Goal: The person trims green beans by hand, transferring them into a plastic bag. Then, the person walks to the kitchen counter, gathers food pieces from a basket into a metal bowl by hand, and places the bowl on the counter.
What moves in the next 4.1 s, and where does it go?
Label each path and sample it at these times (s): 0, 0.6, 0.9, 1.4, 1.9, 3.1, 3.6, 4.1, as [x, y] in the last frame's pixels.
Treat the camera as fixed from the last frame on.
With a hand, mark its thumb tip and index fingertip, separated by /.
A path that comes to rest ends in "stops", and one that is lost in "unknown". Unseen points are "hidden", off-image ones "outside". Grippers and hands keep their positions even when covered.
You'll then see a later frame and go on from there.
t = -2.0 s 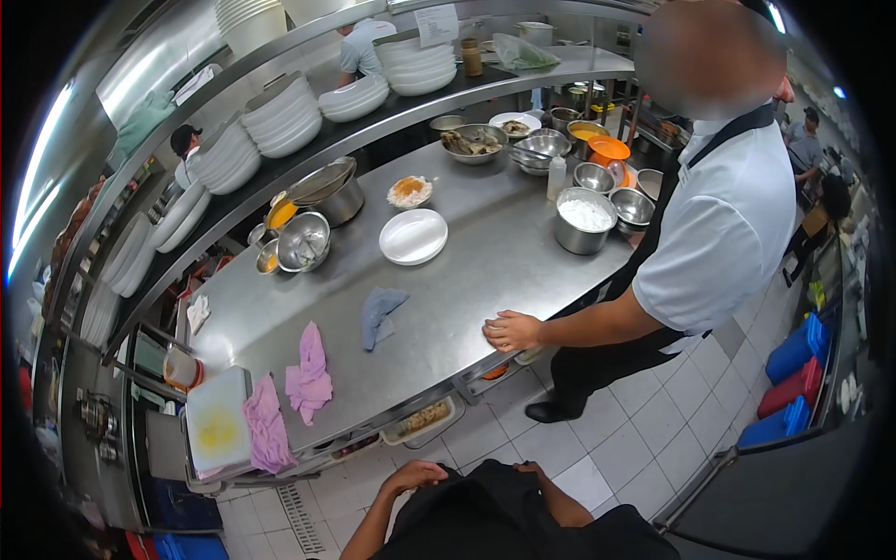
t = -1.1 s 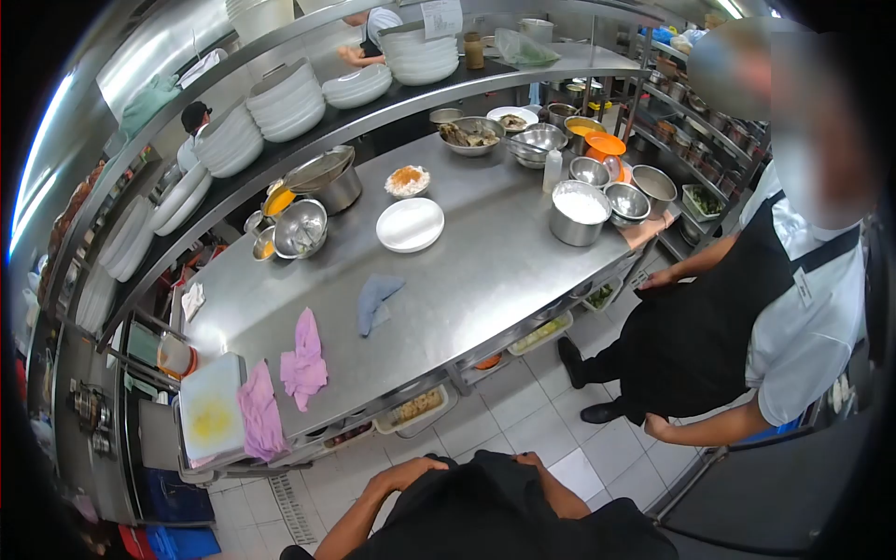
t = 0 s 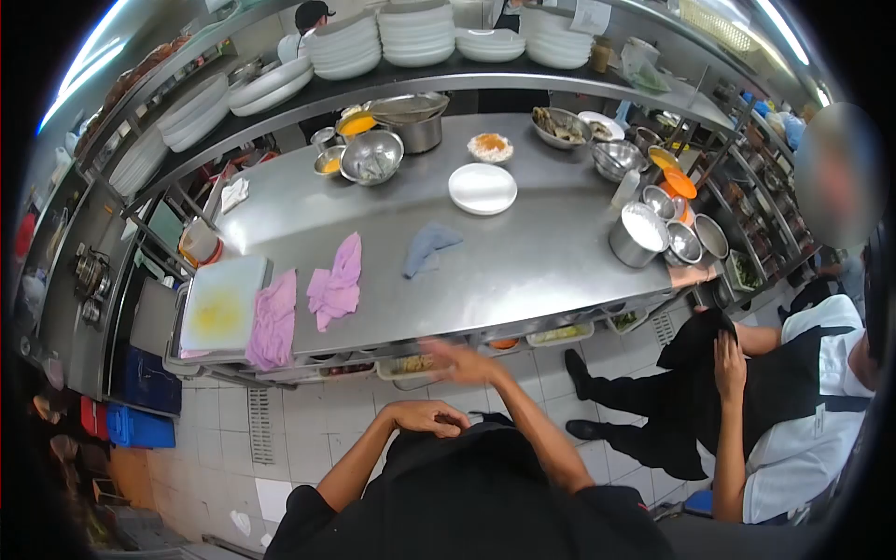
left hand: [454, 437]/[464, 432] [414, 374]/[423, 384] [423, 367]/[432, 375] [395, 376]/[401, 371] [390, 354]/[394, 348] [357, 411]/[355, 419] unknown
right hand: [433, 372]/[423, 335] [413, 385]/[421, 390] [422, 376]/[425, 376] [402, 380]/[396, 370] [394, 350]/[389, 347] [576, 283]/[572, 279] unknown

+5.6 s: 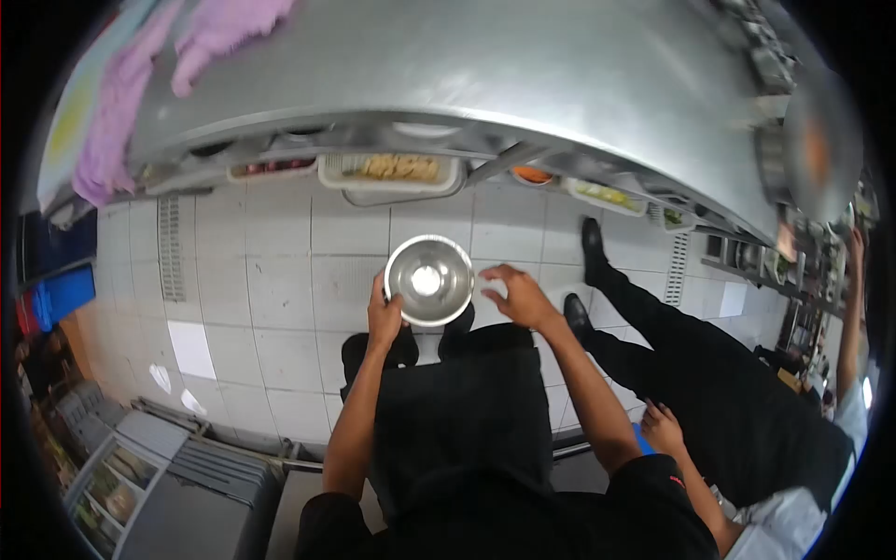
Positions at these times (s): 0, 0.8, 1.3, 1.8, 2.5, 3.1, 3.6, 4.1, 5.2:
small steel bowl: [428, 280] [368, 240] [391, 237] [413, 232] [416, 219] [415, 217] [410, 218] [414, 217] [418, 215]
peeled ginger piece: hidden hidden hidden [439, 138] [395, 224] [402, 226] stops
peeled ginger piece: hidden hidden hidden hidden hidden [401, 188] [406, 235] stops
left hand: [399, 294]/[391, 267] [344, 245]/[342, 222] [368, 237]/[372, 216] [387, 229]/[393, 208] [380, 223]/[384, 201] [378, 223]/[384, 199] [376, 225]/[380, 200] [381, 223]/[384, 199] [384, 221]/[386, 197]
right hand: [488, 290]/[485, 275] [417, 157]/[409, 144] [433, 158]/[427, 151] [425, 129]/[423, 123] [399, 203]/[397, 190] [410, 186]/[405, 175] [403, 147]/[403, 126] [395, 144]/[398, 126] [424, 148]/[427, 148]

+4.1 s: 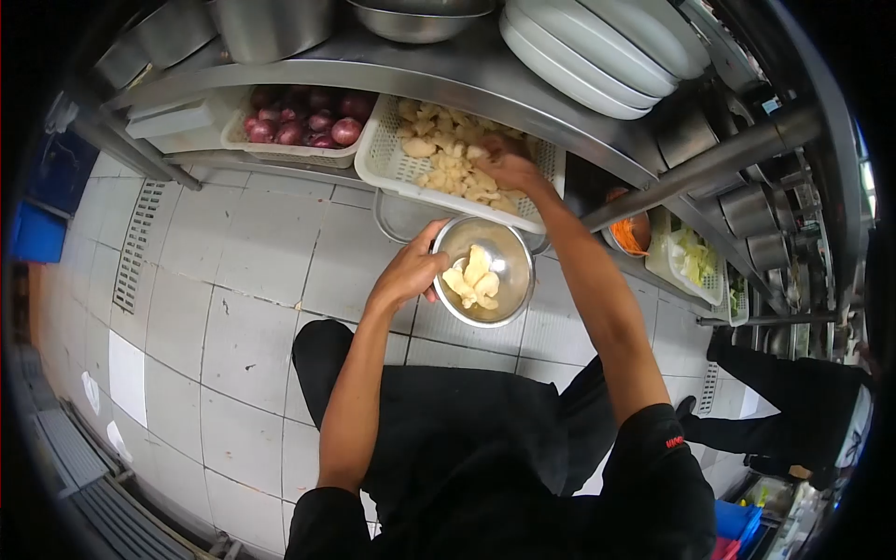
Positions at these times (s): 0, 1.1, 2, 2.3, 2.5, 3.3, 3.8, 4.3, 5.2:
small steel bowl: [482, 272] [484, 270] [487, 270] [485, 273] [480, 273] [481, 272] [485, 272] [491, 272] [518, 305]
peeled ginger piece: hidden [522, 177] [471, 252] [475, 251] [472, 251] hidden hidden hidden hidden
peeled ginger piece: hidden hidden hidden hidden hidden hidden [480, 169] [518, 172] hidden
left hand: [447, 258]/[454, 223] [448, 258]/[453, 224] [447, 258]/[459, 224] [447, 262]/[458, 226] [447, 262]/[460, 227] [445, 260]/[453, 225] [448, 262]/[459, 226] [455, 260]/[464, 224] [482, 301]/[484, 254]
right hand: [473, 157]/[480, 136] [531, 157]/[526, 167] [517, 201]/[513, 214] [498, 167]/[484, 146] [510, 163]/[484, 145] [497, 165]/[492, 156] [477, 182]/[483, 162] [511, 179]/[510, 163] [556, 331]/[548, 310]

